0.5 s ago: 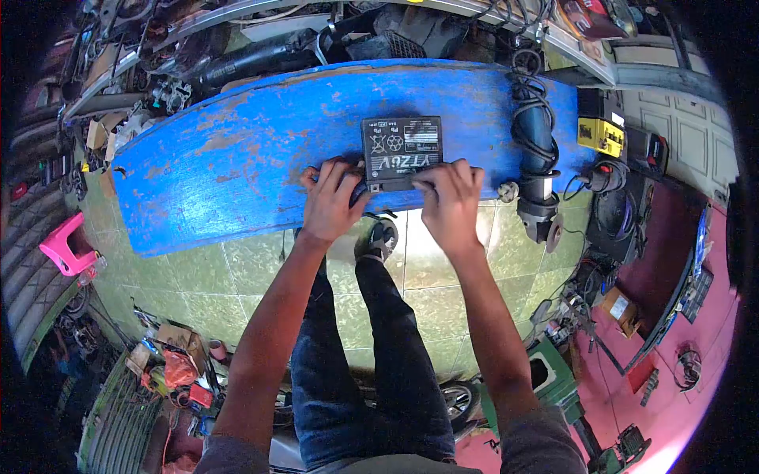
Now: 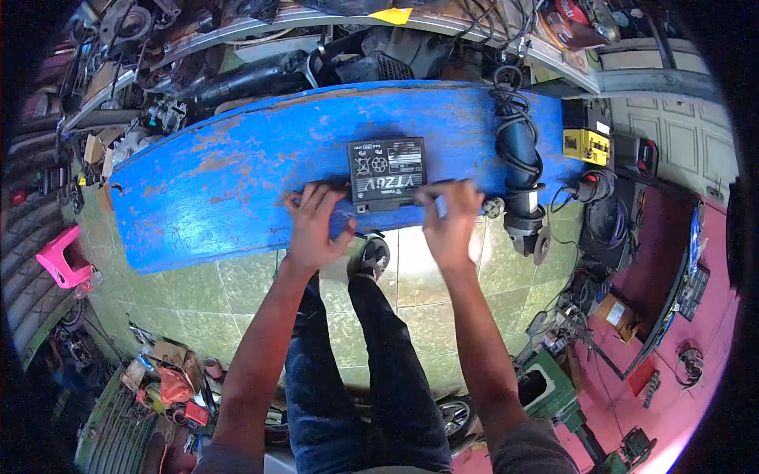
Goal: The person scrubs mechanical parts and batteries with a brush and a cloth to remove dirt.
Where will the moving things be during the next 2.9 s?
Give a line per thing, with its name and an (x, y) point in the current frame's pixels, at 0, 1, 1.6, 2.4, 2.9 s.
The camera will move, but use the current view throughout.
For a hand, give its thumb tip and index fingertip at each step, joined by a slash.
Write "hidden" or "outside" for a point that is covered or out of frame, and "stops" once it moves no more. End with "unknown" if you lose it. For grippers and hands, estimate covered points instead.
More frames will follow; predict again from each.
black motorcycle battery: (388, 173) (405, 144) (401, 140) (398, 143) (406, 148)
left hand: (352, 222)/(342, 194) (381, 174)/(366, 162) (365, 183)/(362, 171) stops
right hand: (426, 196)/(424, 196) (442, 168)/(446, 159) (375, 157)/(369, 155) (376, 156)/(373, 156) (400, 166)/(395, 164)

